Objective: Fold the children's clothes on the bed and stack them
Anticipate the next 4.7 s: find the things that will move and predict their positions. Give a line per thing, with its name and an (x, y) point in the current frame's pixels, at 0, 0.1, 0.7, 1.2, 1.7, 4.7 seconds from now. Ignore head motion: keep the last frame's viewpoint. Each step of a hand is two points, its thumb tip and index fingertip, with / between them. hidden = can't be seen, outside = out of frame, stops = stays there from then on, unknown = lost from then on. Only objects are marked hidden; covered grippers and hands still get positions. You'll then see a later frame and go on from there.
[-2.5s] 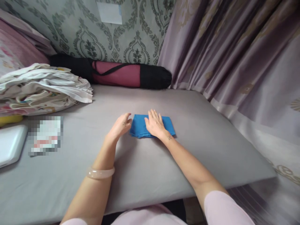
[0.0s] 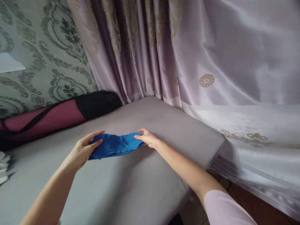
blue child's shirt: (116, 145) (130, 133) (162, 104) (159, 105) (157, 104) (131, 120)
right hand: (134, 137)/(136, 132) (142, 131)/(143, 126) (170, 108)/(166, 103) (170, 108)/(166, 104) (163, 105)/(162, 102) (129, 130)/(130, 127)

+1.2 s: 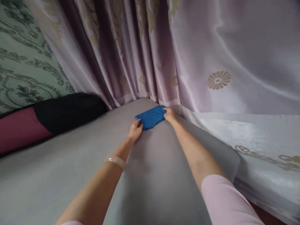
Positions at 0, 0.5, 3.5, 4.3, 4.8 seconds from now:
blue child's shirt: (151, 117) (149, 118) (102, 152) stops
left hand: (142, 125)/(142, 119) (142, 126)/(143, 121) outside unknown
right hand: (166, 113)/(162, 108) (159, 110)/(157, 106) (114, 147)/(116, 141) (54, 218)/(58, 199) (55, 219)/(56, 200)

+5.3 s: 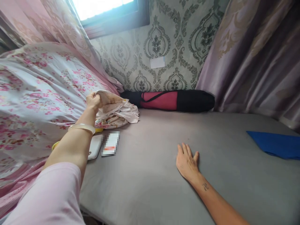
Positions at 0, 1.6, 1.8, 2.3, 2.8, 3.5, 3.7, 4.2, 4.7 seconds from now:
white long-sleeved child's shirt: (129, 113) (129, 113) (132, 125) (153, 132) (180, 140) (192, 133) (207, 141) (191, 168) (191, 168)
bunch of cream patterned clothes: (112, 106) (115, 112) stops
left hand: (100, 92)/(102, 94) (110, 113)/(106, 110) (133, 134)/(127, 129) unknown
right hand: (181, 155)/(178, 146) (175, 152)/(179, 140) (176, 152)/(179, 140) (181, 147)/(185, 136) (179, 149)/(188, 137) (227, 127)/(221, 126) (263, 129)/(254, 130) (225, 162)/(217, 163) (204, 150)/(201, 152)

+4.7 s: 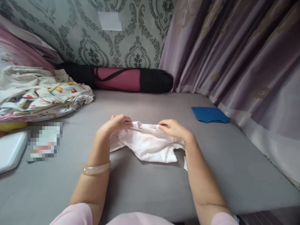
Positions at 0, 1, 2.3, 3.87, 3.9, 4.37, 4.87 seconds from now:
white long-sleeved child's shirt: (150, 143) (150, 139) (138, 116) (151, 110) (151, 109) (155, 101) (144, 184)
left hand: (133, 125)/(132, 127) (134, 119)/(132, 121) (110, 79)/(110, 81) (124, 63)/(126, 66) (124, 62)/(127, 65) (103, 55)/(105, 44) unknown
right hand: (160, 126)/(157, 129) (164, 122)/(161, 122) (182, 91)/(177, 91) (188, 72)/(185, 75) (189, 71)/(185, 74) (218, 70)/(212, 59) unknown

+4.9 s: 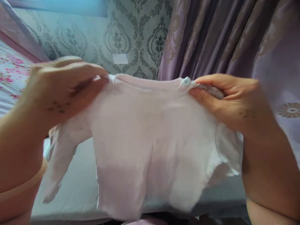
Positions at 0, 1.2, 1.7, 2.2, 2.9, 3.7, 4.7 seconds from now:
left hand: (106, 90)/(111, 85) (135, 116)/(136, 117) (137, 115)/(137, 114) (158, 122)/(158, 120) (159, 123)/(158, 119) (165, 124)/(164, 120) (166, 124)/(164, 119)
right hand: (193, 93)/(187, 88) (157, 118)/(157, 118) (156, 118)/(158, 118) (162, 113)/(161, 119) (184, 123)/(185, 124) (193, 123)/(193, 124) (181, 121)/(179, 120)

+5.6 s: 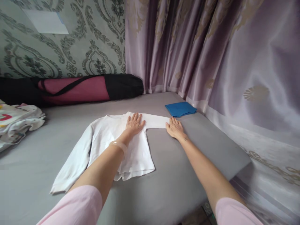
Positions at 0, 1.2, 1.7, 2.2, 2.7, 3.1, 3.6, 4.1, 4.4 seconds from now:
white long-sleeved child's shirt: (127, 146) (121, 146) (117, 148) (122, 144) (123, 143) (125, 143) (124, 143) (126, 142) (127, 141)
left hand: (144, 121)/(141, 115) (74, 150)/(70, 155) (72, 164)/(66, 164) (39, 157)/(33, 158) (8, 141)/(13, 141) (22, 148)/(20, 146) (90, 125)/(92, 121) (75, 135)/(68, 131) (43, 144)/(35, 142)
right hand: (166, 123)/(170, 118) (126, 121)/(130, 115) (106, 123)/(102, 121) (93, 126)/(98, 120) (94, 123)/(98, 119) (91, 127)/(97, 120) (94, 128)/(96, 119) (95, 127)/(97, 119) unknown

